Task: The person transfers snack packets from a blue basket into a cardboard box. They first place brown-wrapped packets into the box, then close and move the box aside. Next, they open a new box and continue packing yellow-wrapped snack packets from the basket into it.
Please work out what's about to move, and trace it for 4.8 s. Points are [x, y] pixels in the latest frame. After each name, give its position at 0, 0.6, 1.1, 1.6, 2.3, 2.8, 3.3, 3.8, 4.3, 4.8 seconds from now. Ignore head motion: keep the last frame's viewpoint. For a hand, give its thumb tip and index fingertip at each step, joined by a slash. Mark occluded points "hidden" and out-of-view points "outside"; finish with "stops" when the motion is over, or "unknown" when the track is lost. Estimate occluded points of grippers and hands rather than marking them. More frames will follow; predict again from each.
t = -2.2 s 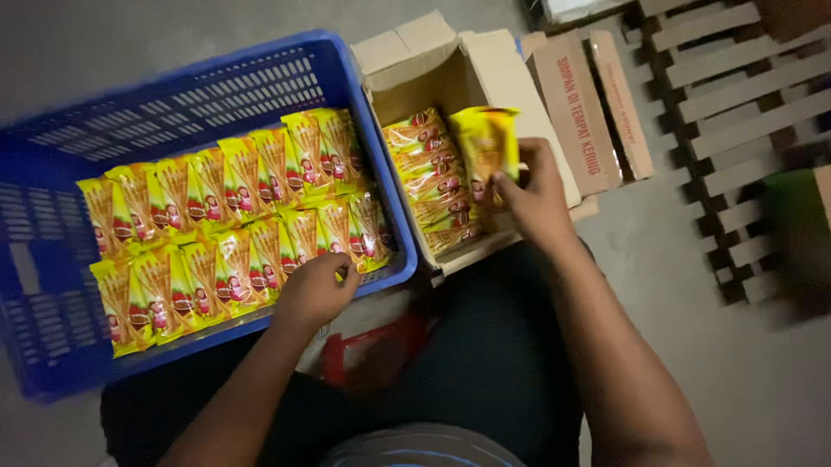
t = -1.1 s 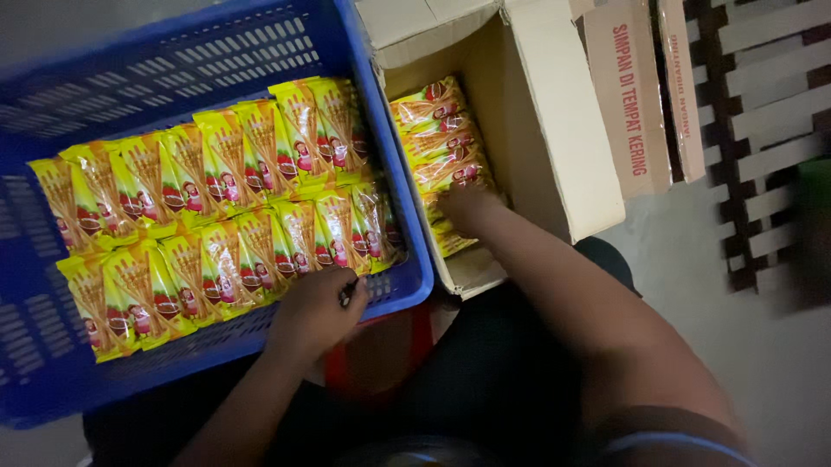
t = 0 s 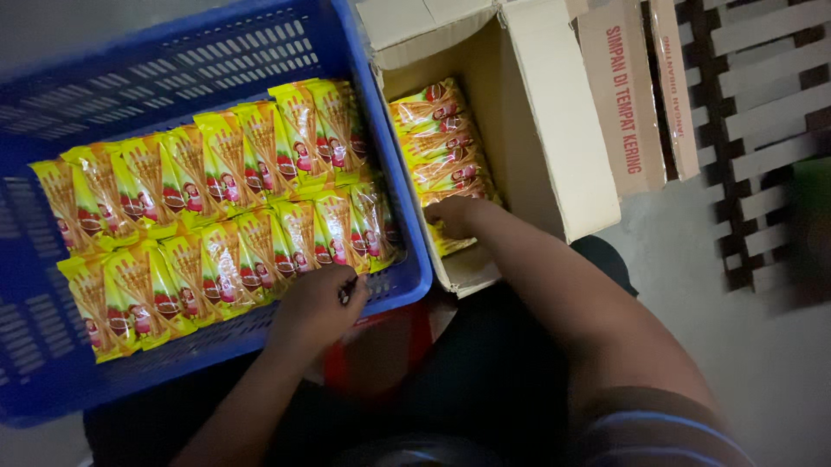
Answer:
blue plastic basket: [205, 211] [194, 220] [149, 227] [190, 219] [195, 221] [206, 200] [157, 255] [111, 288] [165, 240] [196, 216]
yellow snack packet: hidden hidden hidden [47, 349] [81, 309] [79, 308] [95, 363] [423, 359] [492, 200] [447, 196]
left hand: [365, 282]/[351, 298] [363, 278]/[346, 298] [347, 289]/[343, 291] [148, 301]/[159, 302] [155, 307]/[162, 301] [154, 302]/[154, 297] [175, 349]/[165, 382] [404, 396]/[400, 356] [382, 298]/[363, 291] [378, 305]/[365, 300]
right hand: [441, 230]/[431, 223] [459, 172]/[454, 160] [409, 190]/[426, 165] [409, 197]/[423, 174] [408, 194]/[429, 186] [423, 182]/[442, 174] [402, 215]/[412, 187] [445, 341]/[460, 298] [518, 213]/[521, 183] [455, 191]/[435, 179]

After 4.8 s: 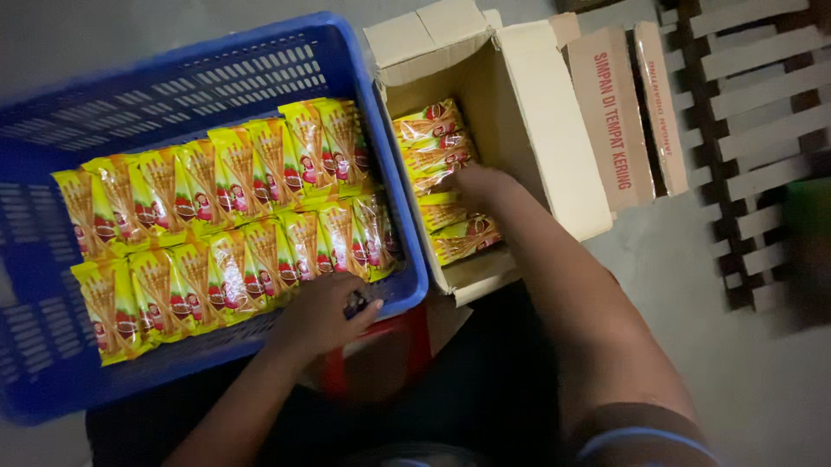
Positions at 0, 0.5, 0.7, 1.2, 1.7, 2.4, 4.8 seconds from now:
blue plastic basket: [208, 218] [217, 215] [214, 215] [213, 219] [193, 234] [149, 279] [242, 197]
left hand: [376, 308]/[364, 304] [377, 308]/[365, 307] [379, 307]/[368, 305] [379, 309]/[366, 304] [380, 307]/[363, 304] [362, 314]/[354, 319] [97, 330]/[109, 321]
right hand: [454, 203]/[434, 192] [438, 206]/[438, 202] [443, 214]/[454, 193] [422, 236]/[418, 198] [468, 238]/[466, 228] [481, 295]/[464, 286] [454, 222]/[462, 185]

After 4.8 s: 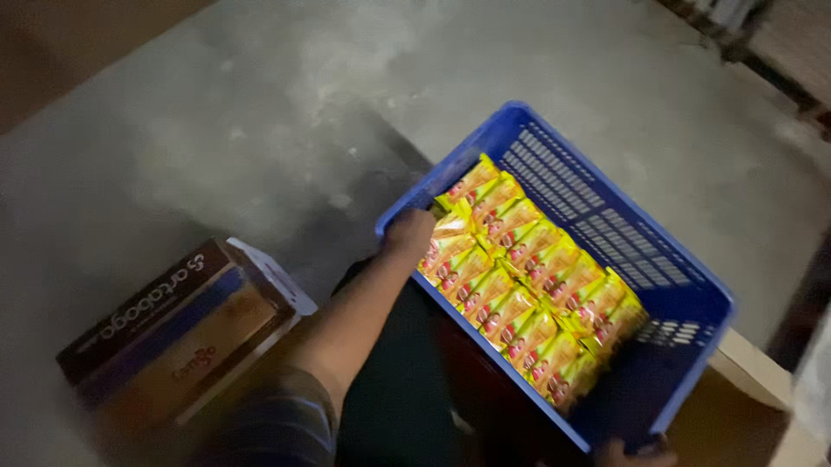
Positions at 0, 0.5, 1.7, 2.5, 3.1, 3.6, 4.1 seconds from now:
blue plastic basket: [552, 279] [535, 268] [578, 290] [577, 289] [574, 287] [573, 286] [548, 260]
yellow snack packet: [445, 227] [536, 312] [703, 448] [631, 398] [621, 391] [616, 393] hidden
left hand: [418, 233]/[420, 234] [522, 327]/[524, 325] [588, 422]/[575, 412] [579, 409]/[564, 414] [576, 410]/[563, 409] [579, 413]/[562, 411] [585, 412]/[564, 409]
right hand: [621, 446]/[658, 438] [623, 454]/[638, 433] outside/[712, 460] [608, 408]/[616, 395] [597, 389]/[628, 389] [607, 399]/[626, 394] [648, 409]/[644, 409]

